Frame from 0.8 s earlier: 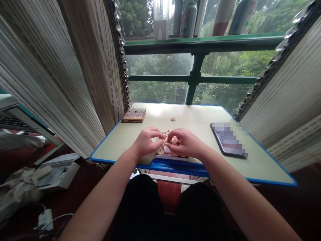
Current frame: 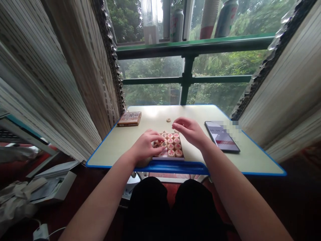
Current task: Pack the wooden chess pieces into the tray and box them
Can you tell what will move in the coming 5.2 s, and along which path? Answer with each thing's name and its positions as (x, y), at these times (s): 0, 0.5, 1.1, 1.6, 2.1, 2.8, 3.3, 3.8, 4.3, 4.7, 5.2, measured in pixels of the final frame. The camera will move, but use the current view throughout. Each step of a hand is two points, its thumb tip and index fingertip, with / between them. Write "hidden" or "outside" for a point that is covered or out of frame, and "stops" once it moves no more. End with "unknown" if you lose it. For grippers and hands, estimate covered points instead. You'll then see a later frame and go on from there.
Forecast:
round wooden chess piece: hidden hidden hidden (179, 129) (181, 129) (163, 136) (161, 137) (160, 132) (160, 136) (163, 141) (163, 145)
left hand: (164, 148)/(165, 143) (163, 146)/(165, 147) (162, 146)/(165, 149) (150, 141)/(157, 143) (147, 135)/(151, 135) (152, 136)/(156, 135) (160, 137)/(160, 138) (157, 131)/(157, 135) (159, 133)/(159, 139) (153, 128)/(155, 136) (155, 130)/(155, 137)
right hand: (172, 124)/(173, 128) (171, 126)/(173, 130) (180, 126)/(175, 128) (181, 130)/(176, 127) (180, 131)/(179, 130) (163, 141)/(162, 138) (162, 140)/(161, 138) (162, 138)/(162, 131) (161, 138)/(162, 137) (164, 145)/(161, 142) (164, 151)/(162, 150)

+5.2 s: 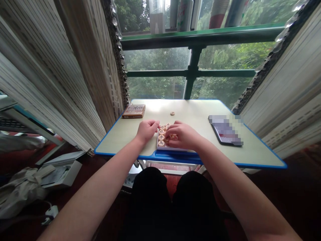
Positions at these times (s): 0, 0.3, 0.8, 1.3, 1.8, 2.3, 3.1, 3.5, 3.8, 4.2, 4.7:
round wooden chess piece: hidden hidden hidden hidden hidden hidden (180, 123) (183, 120) (172, 144) (169, 145) (169, 144)
left hand: (159, 121)/(160, 129) (159, 121)/(160, 129) (159, 121)/(159, 129) (159, 122)/(160, 129) (159, 120)/(159, 129) (161, 123)/(162, 127) (156, 124)/(160, 125) (155, 125)/(159, 124) (155, 124)/(158, 123) (154, 123)/(156, 121) (156, 125)/(158, 125)
right hand: (168, 141)/(166, 140) (170, 140)/(167, 141) (168, 140)/(166, 141) (168, 140)/(166, 140) (174, 126)/(173, 129) (184, 120)/(174, 119) (180, 118)/(180, 121) (181, 120)/(181, 119) (171, 143)/(171, 141) (168, 147)/(167, 148) (169, 147)/(169, 150)

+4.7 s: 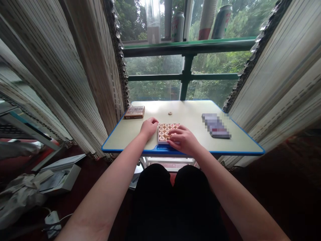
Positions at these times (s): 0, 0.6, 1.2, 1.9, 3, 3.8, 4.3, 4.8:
right hand: (169, 140)/(169, 143) (172, 142)/(167, 141) (173, 146)/(166, 143) (173, 142)/(166, 141) (172, 145)/(166, 143) (175, 132)/(170, 132) (174, 115)/(170, 112) (172, 119)/(171, 117)

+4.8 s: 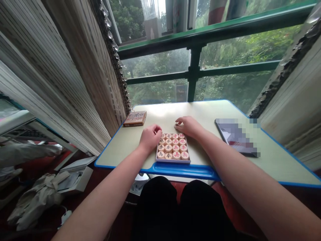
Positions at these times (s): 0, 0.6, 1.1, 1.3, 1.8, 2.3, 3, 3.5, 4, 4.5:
round wooden chess piece: (177, 125) (166, 128) (163, 128) (163, 128) (162, 149) (161, 155) (160, 158) hidden hidden hidden
left hand: (160, 130)/(161, 132) (158, 127)/(158, 127) (164, 132)/(163, 125) (164, 132)/(163, 126) (163, 152)/(166, 144) (168, 157)/(168, 152) (169, 159)/(172, 158) (167, 159)/(172, 153) (170, 160)/(172, 153) (171, 162)/(172, 155)
right hand: (176, 126)/(176, 124) (165, 129)/(168, 127) (164, 128)/(168, 127) (163, 130)/(167, 128) (180, 116)/(181, 118) (182, 117)/(183, 118) (181, 119)/(181, 120) (181, 120)/(180, 121) stops

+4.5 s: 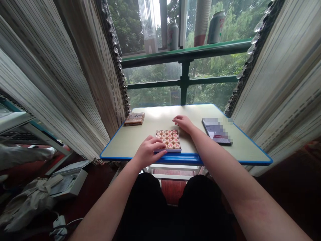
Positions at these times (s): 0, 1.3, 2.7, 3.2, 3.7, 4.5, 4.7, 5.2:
shallow chess piece tray: (168, 141) (166, 132) (165, 126) stops
printed chess box lid: (134, 118) (134, 118) (134, 118) (134, 118) (132, 118) (151, 107) (168, 116) (166, 120)
left hand: (165, 151)/(166, 146) (159, 141)/(161, 122) (150, 109)/(149, 103) (110, 106)/(116, 103) (119, 116)/(123, 116) (137, 112)/(142, 111) (156, 120)/(160, 119) (154, 121)/(159, 122)
right hand: (173, 120)/(172, 121) (177, 143)/(175, 118) (171, 111)/(172, 105) (145, 106)/(142, 106) (139, 113)/(137, 115) (158, 108)/(157, 104) (179, 116)/(176, 114) (171, 122)/(171, 120)

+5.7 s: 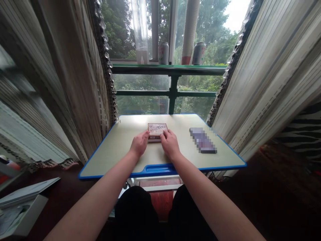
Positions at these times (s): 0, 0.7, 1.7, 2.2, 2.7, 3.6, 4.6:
shallow chess piece tray: (156, 137) (156, 137) (158, 136) (159, 136) (159, 136) (158, 135) (159, 127)
left hand: (148, 131)/(152, 133) (149, 132)/(152, 134) (149, 137)/(151, 136) (153, 125)/(152, 122) (154, 126)/(154, 122) (151, 129)/(149, 124) (155, 128)/(156, 126)
right hand: (162, 134)/(161, 131) (163, 136)/(160, 132) (163, 140)/(162, 136) (166, 124)/(164, 122) (163, 126)/(160, 123) (164, 133)/(166, 126) (165, 126)/(163, 124)

